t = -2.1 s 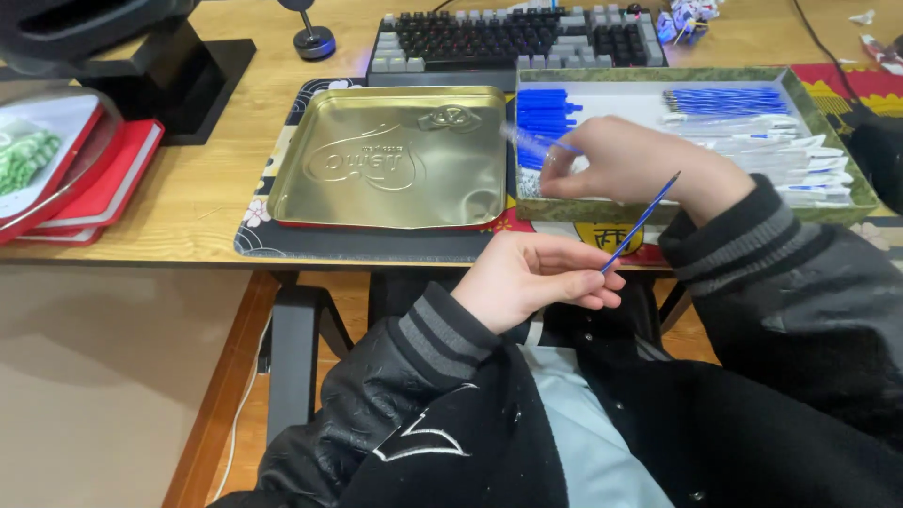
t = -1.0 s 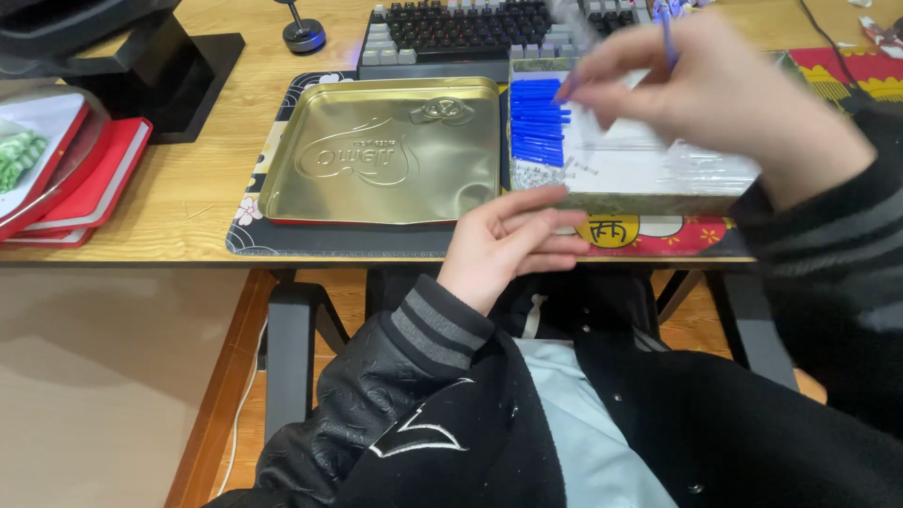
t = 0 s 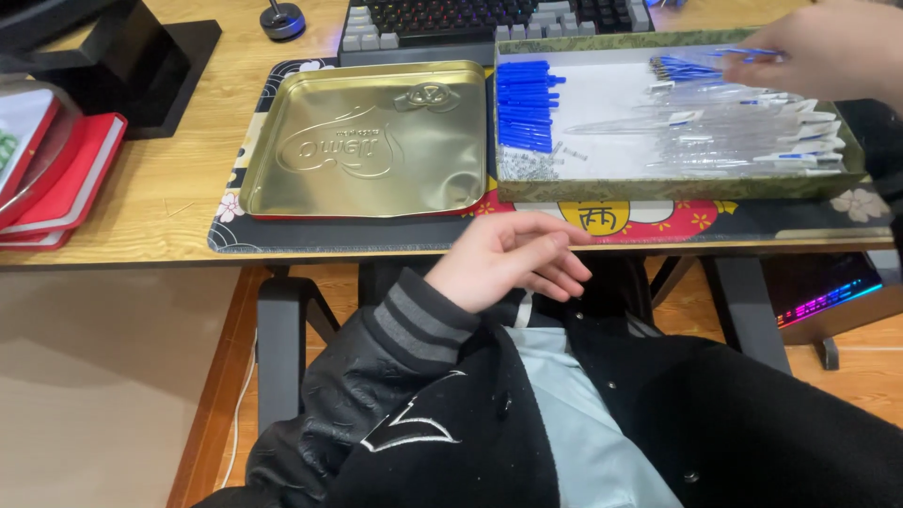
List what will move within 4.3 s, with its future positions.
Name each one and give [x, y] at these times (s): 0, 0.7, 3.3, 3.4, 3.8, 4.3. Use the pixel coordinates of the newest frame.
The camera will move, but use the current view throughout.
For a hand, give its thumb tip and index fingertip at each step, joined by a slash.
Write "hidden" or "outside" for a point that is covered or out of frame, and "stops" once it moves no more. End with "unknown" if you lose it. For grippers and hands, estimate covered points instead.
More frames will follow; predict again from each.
thin blue ink refill: [755, 54] [783, 71] hidden [687, 30] [689, 36] [693, 43]
clear pen barrel: [720, 76] [713, 108] hidden hidden hidden hidden
left hand: [565, 239]/[588, 244] [310, 115]/[327, 105] [484, 152]/[492, 123] stops
right hand: [725, 74]/[743, 62] [755, 112]/[743, 101] unknown

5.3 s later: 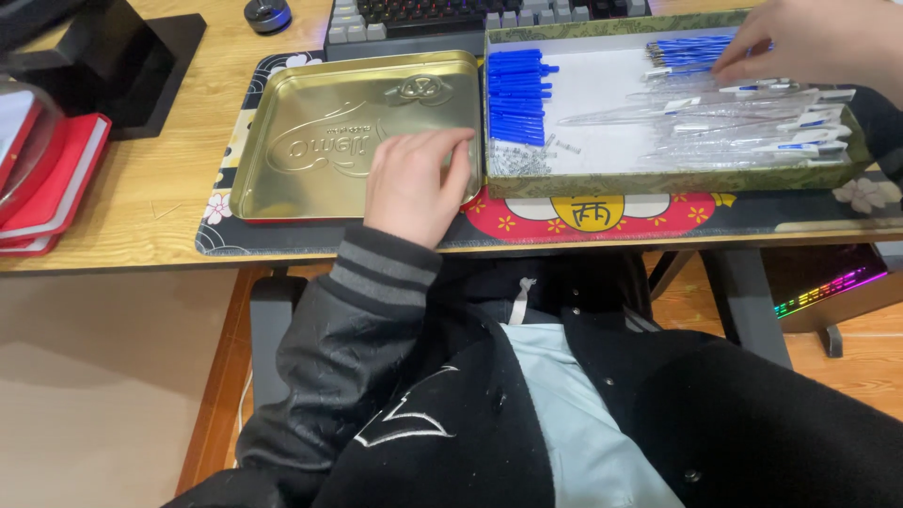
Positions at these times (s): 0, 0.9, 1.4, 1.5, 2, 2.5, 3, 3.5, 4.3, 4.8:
clear pen barrel with white clip: [705, 80] [568, 110] [514, 91] [515, 92] [515, 98] [461, 173] [506, 206] [516, 198] stops
small metal spring: hidden hidden hidden hidden hidden [573, 95] [537, 169] [517, 172] hidden hidden
left hand: [462, 149]/[473, 139] [498, 173]/[513, 145] [465, 158]/[481, 140] [467, 159]/[480, 141] [469, 163]/[481, 141] [454, 157]/[449, 147] [531, 202]/[535, 160] [536, 210]/[534, 163] [534, 205]/[545, 174] [532, 205]/[542, 174]
right hand: [719, 79]/[721, 69] [549, 149]/[538, 129] [519, 163]/[535, 184] [520, 164]/[529, 162] [540, 156]/[543, 157] [582, 101]/[574, 107] [552, 179]/[537, 168] [533, 182]/[526, 170] [681, 22]/[723, 42] [704, 35]/[709, 33]

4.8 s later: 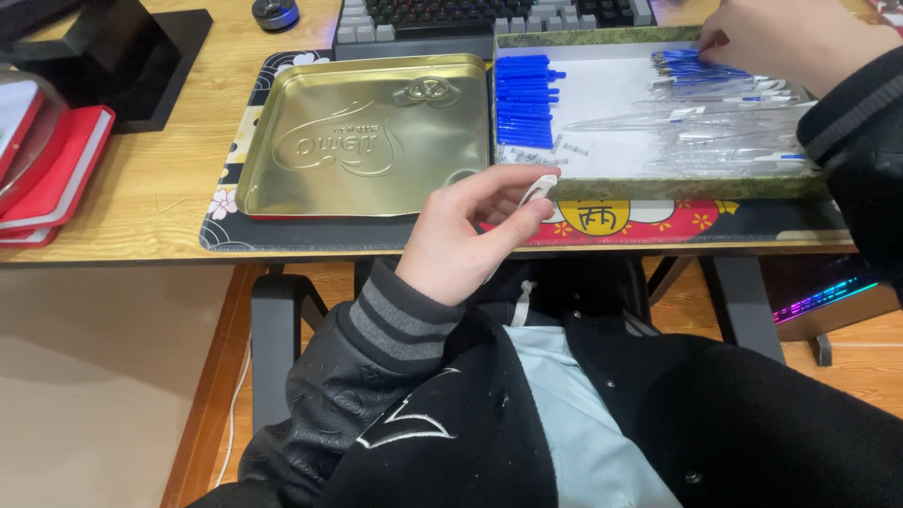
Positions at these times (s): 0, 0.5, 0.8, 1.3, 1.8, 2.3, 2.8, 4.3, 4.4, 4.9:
clear pen barrel with white clip: [529, 199] [482, 178] [486, 193] [487, 200] [486, 199] [494, 207] [484, 199] [478, 200] [480, 201] [493, 205]
thin blue ink refill: [708, 59] [705, 58] [633, 136] [623, 153] [636, 122] [562, 163] hidden hidden hidden hidden
blue plastic pen plunger: hidden hidden hidden hidden hidden hidden [532, 72] [631, 90] [626, 114] [584, 183]
left hand: [547, 209]/[557, 178] [509, 172]/[508, 136] [525, 182]/[519, 169] [529, 183]/[535, 187] [529, 183]/[535, 184] [540, 199]/[536, 188] [529, 192]/[528, 176] [512, 172]/[534, 169] [523, 185]/[543, 174] [537, 198]/[549, 183]
right hand: [711, 46]/[716, 44] [682, 18]/[692, 42] [627, 155]/[604, 151] [613, 169]/[603, 174] [640, 132]/[624, 133] [556, 192]/[514, 146] [533, 78]/[526, 72] [617, 96]/[595, 54] [619, 146]/[628, 60] [567, 199]/[554, 191]

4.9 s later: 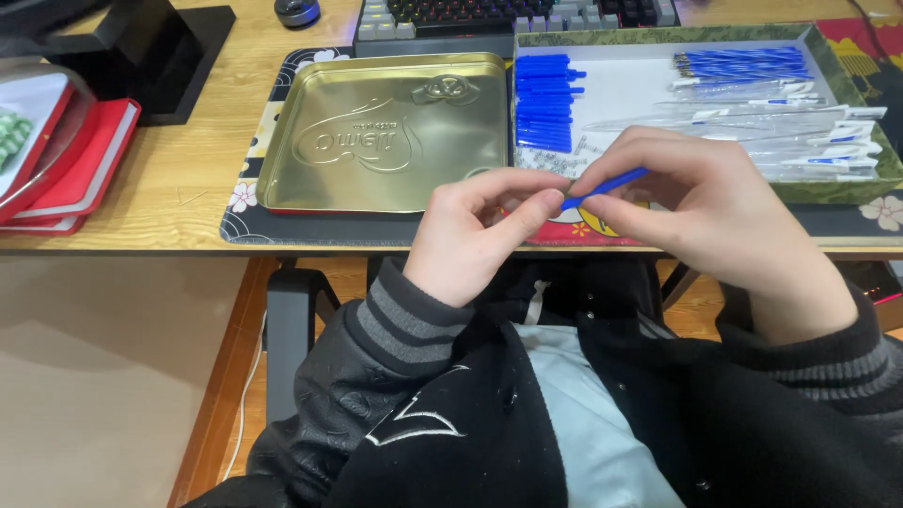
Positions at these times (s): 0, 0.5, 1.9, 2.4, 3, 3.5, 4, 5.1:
clear pen barrel with white clip: [511, 207] [512, 219] [558, 206] [594, 199] [606, 181] [437, 71] [469, 121] [489, 100]
blue plastic pen plunger: [604, 188] [600, 183] hidden [634, 181] [648, 156] [465, 30] [483, 110] hidden
left hand: [556, 201]/[567, 186] [562, 206]/[567, 195] [548, 190]/[533, 139] [564, 210]/[580, 198] [592, 193]/[593, 182] [422, 89]/[435, 72] [454, 134]/[448, 135] [476, 137]/[486, 125]
right hand: [586, 203]/[572, 195] [597, 194]/[573, 168] [573, 220]/[541, 200] [641, 190]/[635, 178] [685, 175]/[644, 21] [870, 56]/[831, 17] [772, 90]/[786, 18] [813, 75]/[783, 59]

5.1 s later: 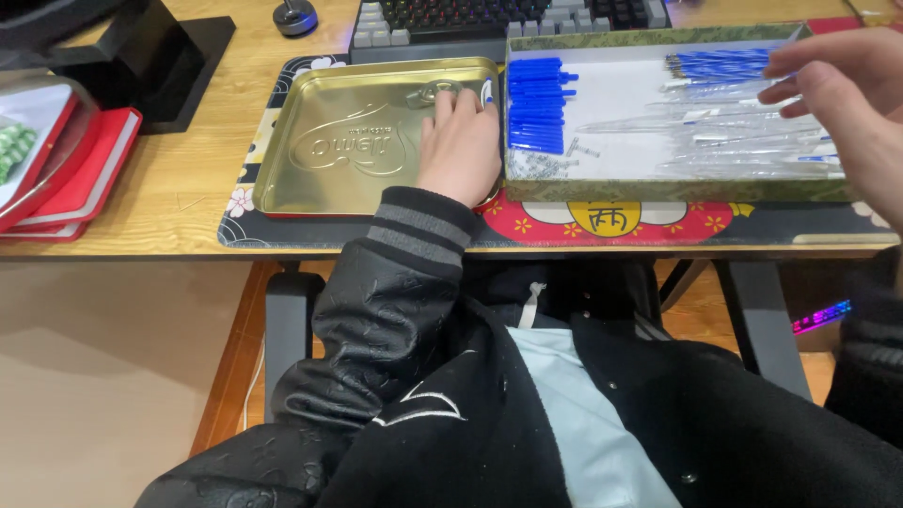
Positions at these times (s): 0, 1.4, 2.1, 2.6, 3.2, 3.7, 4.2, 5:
clear pen barrel with white clip: hidden [669, 118] [671, 117] [728, 49] [638, 70] [569, 24] [493, 59] [486, 64]
left hand: [476, 136]/[486, 124] [473, 142]/[500, 77] [471, 145]/[498, 77] [473, 134]/[494, 58] [551, 140]/[560, 126] [489, 130]/[495, 107] [445, 135]/[450, 113] [447, 135]/[455, 115]
right hand: [808, 65]/[778, 51] [732, 114]/[729, 115] [735, 114]/[736, 114] [722, 44]/[721, 37] [664, 74]/[638, 17] [566, 135]/[561, 126] [579, 151]/[571, 138] [603, 148]/[590, 161]

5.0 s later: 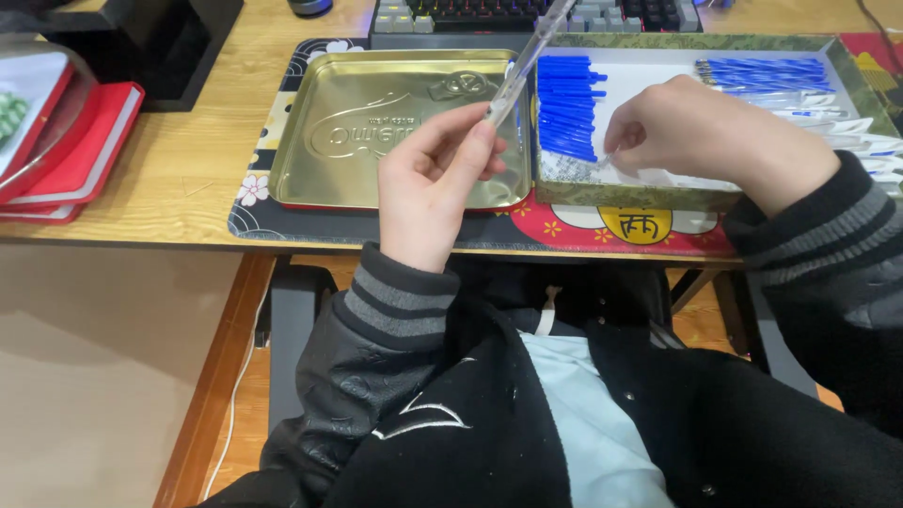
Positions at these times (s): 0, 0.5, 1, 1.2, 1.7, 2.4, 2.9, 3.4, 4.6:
clear pen barrel with white clip: [528, 59] [546, 105] [550, 170] [543, 177] [545, 182] [564, 174] [563, 174] [519, 188] [536, 194]
small metal spring: [607, 158] [615, 141] [590, 139] [581, 146] hidden hidden hidden hidden hidden
thin blue ink refill: hidden hidden hidden hidden hidden [751, 69] [759, 68] [659, 121] [659, 147]
left hand: [487, 131]/[493, 111] [477, 120]/[486, 94] [582, 173]/[583, 143] [579, 173]/[581, 157] [584, 173]/[587, 161] [581, 182]/[587, 172] [583, 183]/[585, 174] [562, 175]/[564, 168] [585, 189]/[588, 176]
right hand: [631, 154]/[614, 165] [636, 153]/[623, 152] [598, 120]/[586, 123] [595, 135]/[573, 134] [595, 152]/[575, 144] [751, 70]/[747, 64] [763, 70]/[776, 73] [653, 133]/[646, 130] [641, 160]/[627, 172]

